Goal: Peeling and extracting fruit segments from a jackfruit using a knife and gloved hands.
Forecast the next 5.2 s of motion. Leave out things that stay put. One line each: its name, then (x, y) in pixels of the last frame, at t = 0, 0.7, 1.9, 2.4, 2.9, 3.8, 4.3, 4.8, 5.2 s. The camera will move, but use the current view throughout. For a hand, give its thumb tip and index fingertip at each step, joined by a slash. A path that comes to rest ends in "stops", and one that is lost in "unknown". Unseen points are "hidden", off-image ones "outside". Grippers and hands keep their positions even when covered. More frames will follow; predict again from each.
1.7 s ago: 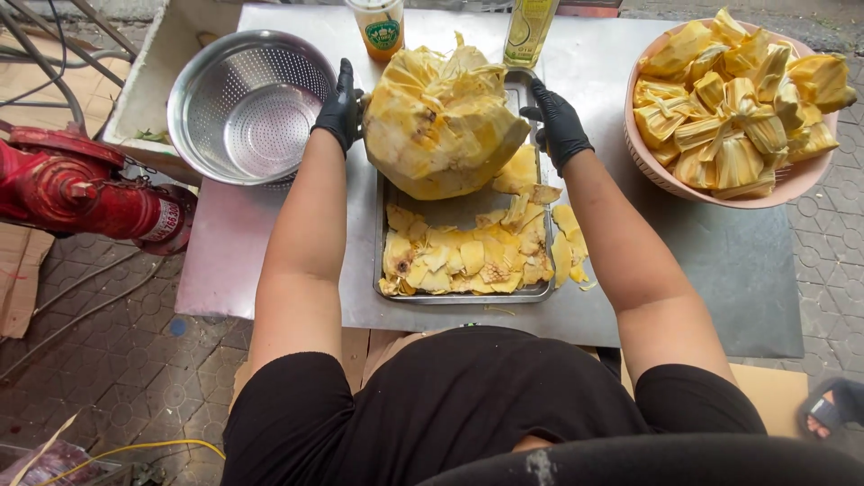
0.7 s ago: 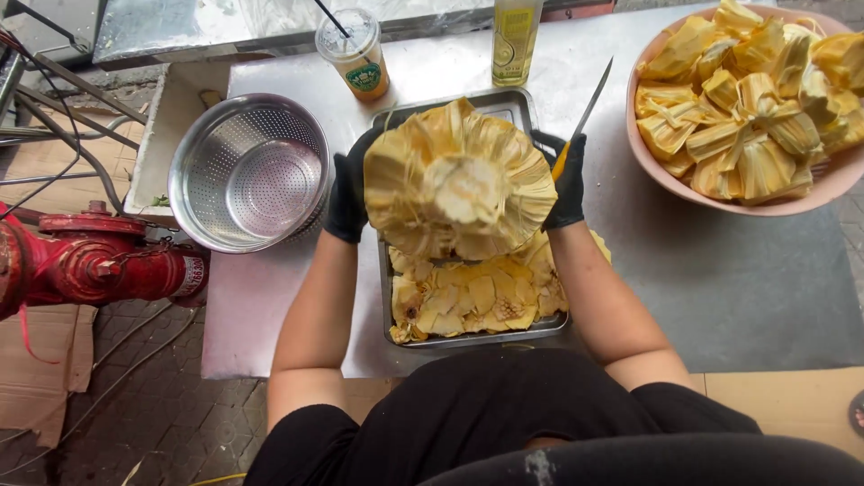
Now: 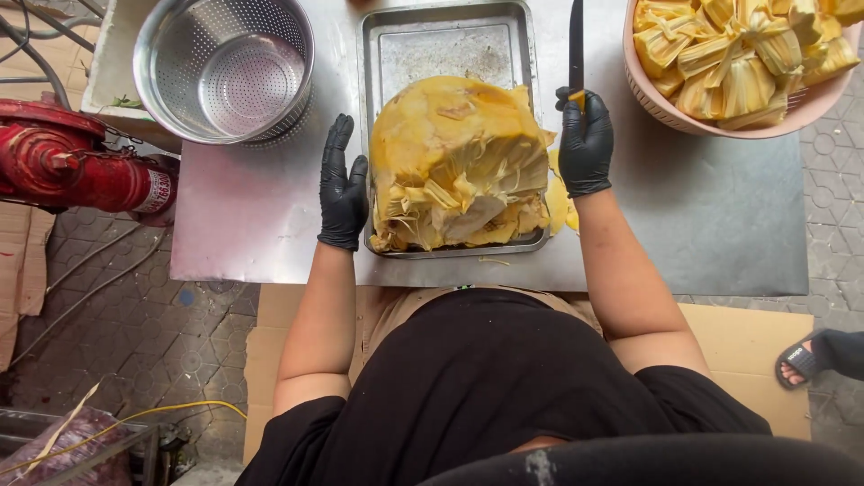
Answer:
large peeled jackfruit: (458, 165) (463, 158) (445, 122) (464, 125) (441, 127) (463, 115) stops
yellow-handled knife: (576, 68) hidden (531, 134) (542, 118) (503, 156) (466, 181) (474, 171) (449, 150) (473, 178)
left hand: (362, 160)/(349, 123) (378, 159)/(376, 127) (417, 195)/(357, 121) (468, 138)/(453, 128) (479, 236)/(483, 214) (475, 102)/(454, 29) stops
right hand: (569, 103)/(565, 95) (561, 121)/(527, 135) (552, 174)/(544, 143) (565, 160)/(560, 115) (533, 177)/(513, 151) (490, 188)/(470, 179) (495, 176)/(475, 164) (479, 165)/(466, 151) (498, 189)/(479, 175)

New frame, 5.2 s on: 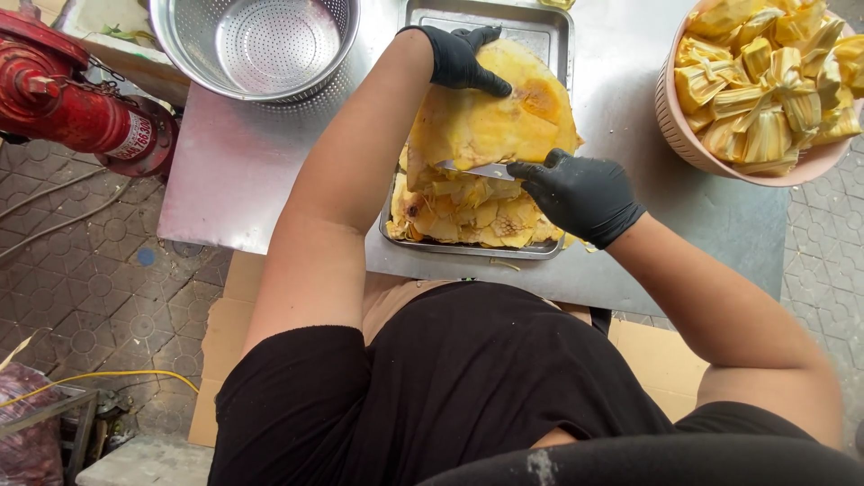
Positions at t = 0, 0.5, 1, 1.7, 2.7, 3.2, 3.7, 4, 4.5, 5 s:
large peeled jackfruit: (493, 112) (490, 114) (482, 117) (478, 116) (470, 121) (491, 114) (481, 112) (482, 113) (486, 114) (485, 122)
yellow-handled knife: (502, 171) (495, 155) (481, 125) (490, 97) (543, 62) (567, 46) (504, 179) (481, 168) (514, 161) (521, 155)
left hand: (504, 100)/(493, 27) (505, 99)/(494, 24) (505, 76)/(490, 27) (511, 7)/(486, 31) (510, 7)/outside (468, 50)/(468, 30) (454, 46)/(461, 29) (461, 54)/(465, 34) (478, 89)/(463, 37) (477, 90)/(463, 38)
right hand: (525, 187)/(510, 170) (510, 163)/(501, 148) (505, 141)/(497, 128) (508, 116)/(501, 103) (482, 43)/(484, 42) (580, 65)/(565, 65) (529, 198)/(517, 177) (509, 185)/(494, 164) (538, 183)/(526, 163) (542, 168)/(531, 150)

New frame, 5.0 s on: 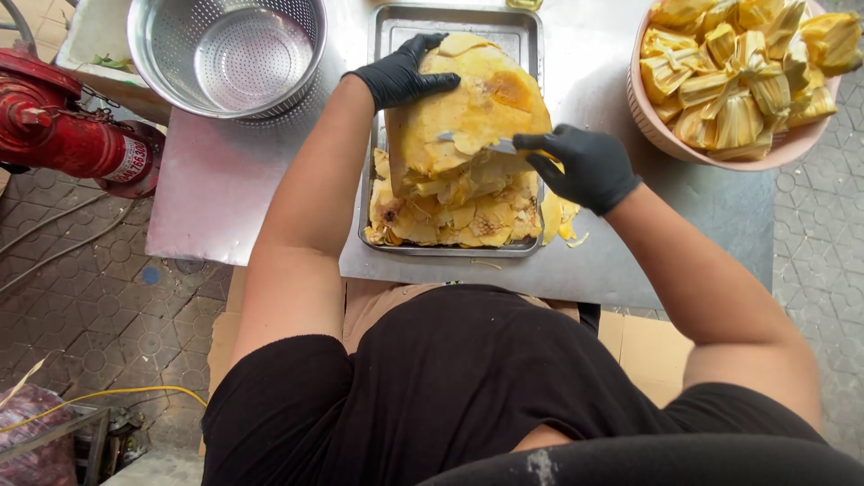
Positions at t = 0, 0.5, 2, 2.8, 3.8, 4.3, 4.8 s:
yellow-handled knife: (502, 144) (487, 118) (499, 93) (505, 96) (521, 64) (589, 174) (595, 206)
thin jackfruit rind slice: (470, 140) (470, 140) (470, 140) (470, 140) (478, 87) (481, 71) (438, 55)
left hand: (457, 83)/(441, 32) (454, 78)/(442, 34) (447, 109)/(450, 73) (484, 176)/(510, 130) (485, 174)/(509, 136) (458, 65)/(453, 51) (420, 44)/(402, 43)
right hand: (525, 157)/(511, 139) (516, 135)/(506, 119) (509, 111)/(504, 96) (522, 108)/(516, 94) (530, 67)/(527, 58) (600, 202)/(592, 189) (599, 229)/(602, 211)

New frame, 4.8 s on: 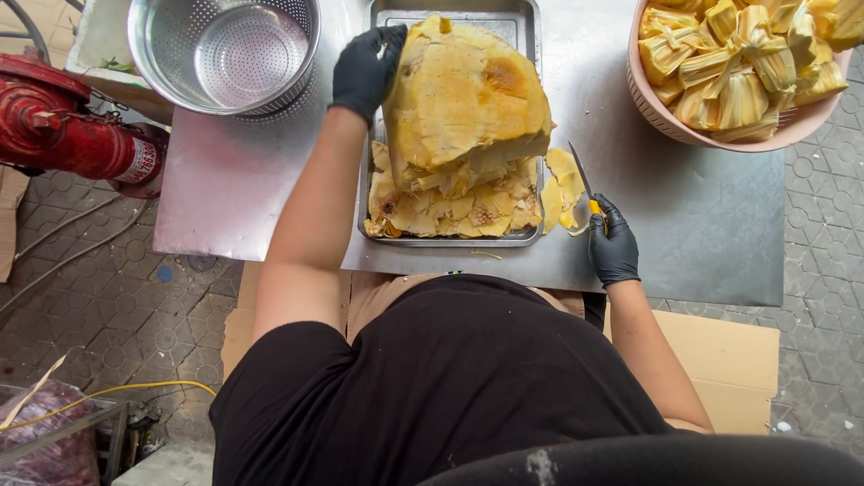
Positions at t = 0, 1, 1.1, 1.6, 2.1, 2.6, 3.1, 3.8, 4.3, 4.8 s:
large peeled jackfruit: (467, 105) (491, 96) (491, 98) (487, 97) (483, 97) (486, 93) (480, 93) (478, 95) (480, 88) (458, 95)
yellow-handled knife: (589, 192) (532, 199) (532, 198) (515, 174) (503, 178) (500, 169) (477, 169) (471, 185) (472, 217) (566, 210)
left hand: (404, 37)/(389, 38) (503, 129)/(506, 28) (504, 136)/(507, 29) (504, 141)/(507, 40) (507, 134)/(505, 33) (512, 134)/(507, 32) (510, 131)/(501, 31) (511, 127)/(499, 31) (505, 133)/(492, 33) (480, 152)/(412, 91)
right hand: (593, 215)/(597, 197) (536, 216)/(514, 216) (537, 219)/(515, 220) (513, 187)/(499, 203) (501, 183)/(494, 204) (493, 184)/(490, 203) (478, 188)/(478, 207) (472, 198)/(482, 204) (485, 231)/(495, 235) (582, 230)/(596, 212)

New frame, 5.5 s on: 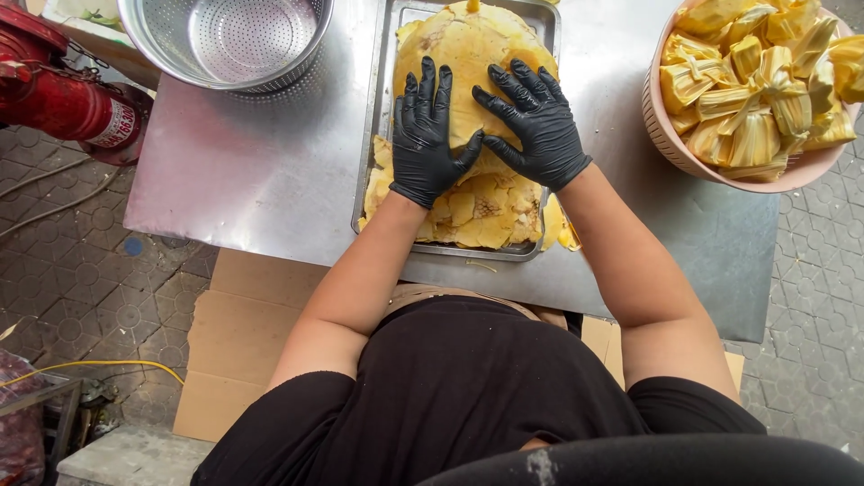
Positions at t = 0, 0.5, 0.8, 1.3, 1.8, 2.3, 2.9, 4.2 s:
large peeled jackfruit: (475, 78) (476, 79) (480, 79) (481, 79) (486, 76) (493, 74) (488, 74) (502, 80)
left hand: (479, 132)/(445, 70) (471, 133)/(449, 67) (475, 133)/(449, 69) (476, 128)/(447, 70) (475, 131)/(449, 72) (470, 140)/(446, 84) (457, 144)/(436, 90) (457, 152)/(450, 98)
right hand: (482, 140)/(477, 92) (484, 139)/(470, 117) (490, 141)/(473, 116) (481, 154)/(468, 120) (483, 148)/(474, 121) (473, 140)/(477, 102) (453, 146)/(471, 97) (463, 174)/(468, 162)

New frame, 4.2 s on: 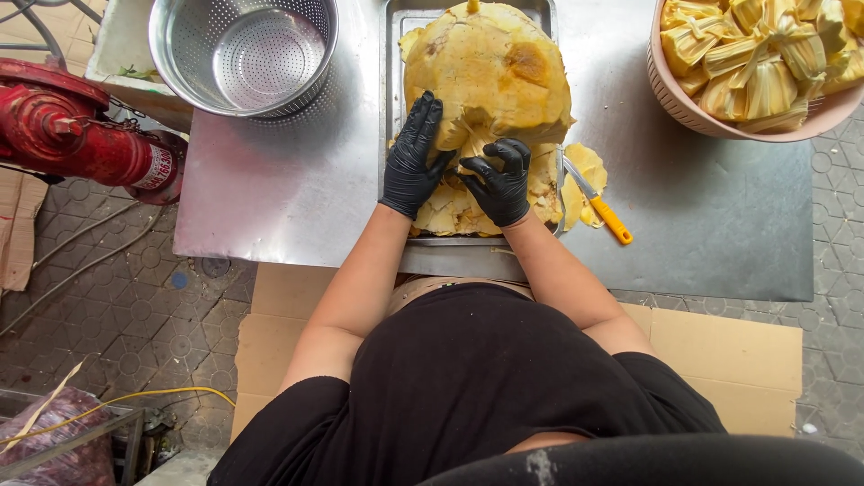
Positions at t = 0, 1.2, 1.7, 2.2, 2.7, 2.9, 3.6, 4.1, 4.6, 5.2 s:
yellow jackfruit segment: (475, 144) hidden (704, 1) stops
left hand: (454, 153)/(440, 103) (461, 122)/(404, 77) (458, 123)/(406, 78) (453, 126)/(409, 81) (445, 126)/(405, 87) (438, 123)/(407, 86) (450, 149)/(402, 96) (437, 144)/(404, 97) (439, 149)/(404, 97) (441, 153)/(404, 96)

